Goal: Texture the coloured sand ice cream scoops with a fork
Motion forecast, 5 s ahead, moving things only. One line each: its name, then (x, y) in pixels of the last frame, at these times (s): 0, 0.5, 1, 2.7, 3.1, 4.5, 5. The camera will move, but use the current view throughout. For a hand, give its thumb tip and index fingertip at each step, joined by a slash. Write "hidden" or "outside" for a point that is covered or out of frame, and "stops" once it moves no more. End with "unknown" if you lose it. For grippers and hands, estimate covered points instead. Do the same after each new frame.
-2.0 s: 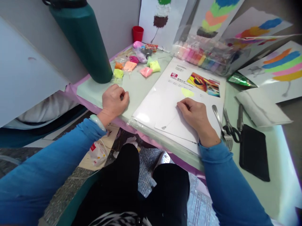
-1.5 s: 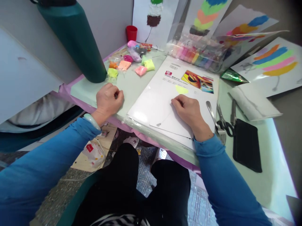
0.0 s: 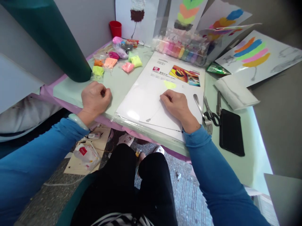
small bag of golden yellow clay: (138, 153) hidden hidden hidden (141, 142) (139, 94) (117, 82)
left hand: (110, 89)/(105, 97) (108, 90)/(105, 96) (108, 91)/(106, 96) (103, 87)/(107, 87) (106, 86)/(108, 89) (107, 91)/(110, 93) (106, 89)/(109, 91)

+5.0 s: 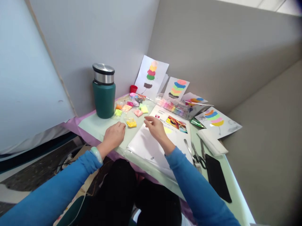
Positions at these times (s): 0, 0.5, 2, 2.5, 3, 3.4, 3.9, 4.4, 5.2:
small lump of pink clay: hidden hidden hidden (107, 150) (141, 138) (153, 124) (162, 122) (169, 120) hidden
left hand: (125, 128)/(125, 128) (138, 159)/(135, 168) (104, 151)/(107, 150) (112, 151)/(112, 145) (144, 139)/(149, 137) (156, 126)/(158, 123) (165, 121)/(163, 123) (172, 119)/(170, 122) (172, 118)/(173, 121)
right hand: (146, 121)/(144, 119) (180, 158)/(178, 157) (151, 169)/(141, 176) unknown

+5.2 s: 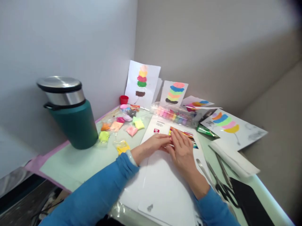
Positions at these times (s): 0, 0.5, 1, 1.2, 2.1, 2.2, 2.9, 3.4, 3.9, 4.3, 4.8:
small bag of golden yellow clay: (123, 148) (123, 148) (123, 148) (123, 148) (123, 131) stops
small lump of pink clay: hidden hidden (180, 142) (181, 144) hidden hidden (174, 143) (174, 142) (175, 143) stops
left hand: (175, 139)/(176, 141) (170, 131)/(180, 145) (123, 134)/(124, 135) (116, 145)/(118, 141) (177, 145)/(175, 146) (174, 140)/(173, 144) (174, 143)/(175, 141) (176, 141)/(174, 145) (175, 143)/(175, 143) (174, 140)/(172, 146) (175, 142)/(170, 147)
right hand: (167, 146)/(170, 132) (178, 143)/(177, 138) (181, 144)/(179, 143) (181, 144)/(179, 143) (173, 147)/(173, 141) (172, 147)/(173, 140) (175, 145)/(175, 139) (177, 145)/(175, 141) (176, 145)/(175, 141) (175, 145)/(174, 142) (172, 146)/(173, 142)

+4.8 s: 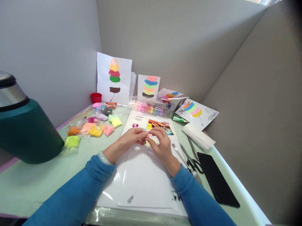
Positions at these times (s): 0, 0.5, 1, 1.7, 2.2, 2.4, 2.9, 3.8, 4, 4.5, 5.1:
small lump of pink clay: (149, 135) (150, 134) (158, 129) (151, 148) stops
metal fork: (185, 163) (185, 163) (185, 163) (185, 163) (185, 163) (185, 163) (185, 163) (185, 163) (185, 163) (185, 163) (183, 147)
left hand: (150, 133)/(147, 138) (149, 134)/(147, 137) (136, 127)/(135, 130) (135, 141)/(136, 140) stops
right hand: (148, 137)/(148, 133) (148, 137)/(149, 133) (159, 130)/(158, 129) (152, 148)/(151, 149) (151, 150)/(150, 148) (152, 153)/(150, 148) (148, 159)/(148, 150) (148, 159)/(148, 149) (148, 159)/(148, 149) (168, 148)/(167, 145) (185, 149)/(183, 151)

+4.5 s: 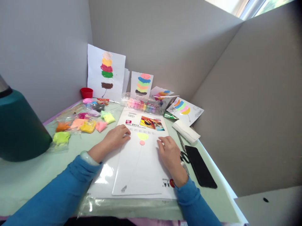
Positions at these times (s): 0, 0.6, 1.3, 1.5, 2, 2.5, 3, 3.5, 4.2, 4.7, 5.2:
metal fork: (184, 166) (173, 141) (169, 128) (169, 128) (171, 128) (165, 130) (159, 132) stops
left hand: (128, 136)/(130, 136) (128, 136)/(130, 136) (128, 137)/(129, 136) (128, 136)/(130, 137) (128, 137)/(130, 136) (132, 139)/(133, 137) (134, 144)/(133, 138) stops
right hand: (160, 142)/(158, 140) (174, 142)/(172, 144) (168, 122)/(167, 134) (167, 124)/(165, 135) (161, 128)/(159, 133) (152, 134)/(152, 134) (149, 137)/(151, 137) (147, 138)/(149, 138) (147, 139)/(148, 138) (154, 133)/(154, 138) (154, 133)/(154, 138)

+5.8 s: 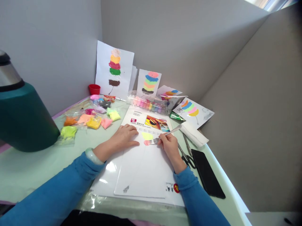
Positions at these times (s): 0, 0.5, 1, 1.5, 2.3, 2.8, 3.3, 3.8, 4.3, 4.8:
metal fork: (166, 135) (171, 134) (162, 140) (135, 119) (137, 129) (135, 127) (133, 126) (130, 124) (135, 126) (131, 124)
left hand: (139, 143)/(138, 136) (138, 143)/(138, 136) (146, 145)/(147, 142) (138, 128)/(132, 135) (145, 135)/(140, 137) (141, 135)/(139, 136) (139, 133)/(137, 134) (137, 131)/(135, 133) (141, 133)/(139, 135) (137, 131)/(135, 133)
right hand: (161, 135)/(159, 141) (166, 133)/(166, 136) (151, 141)/(148, 144) (161, 135)/(160, 134) (158, 137)/(158, 137) stops

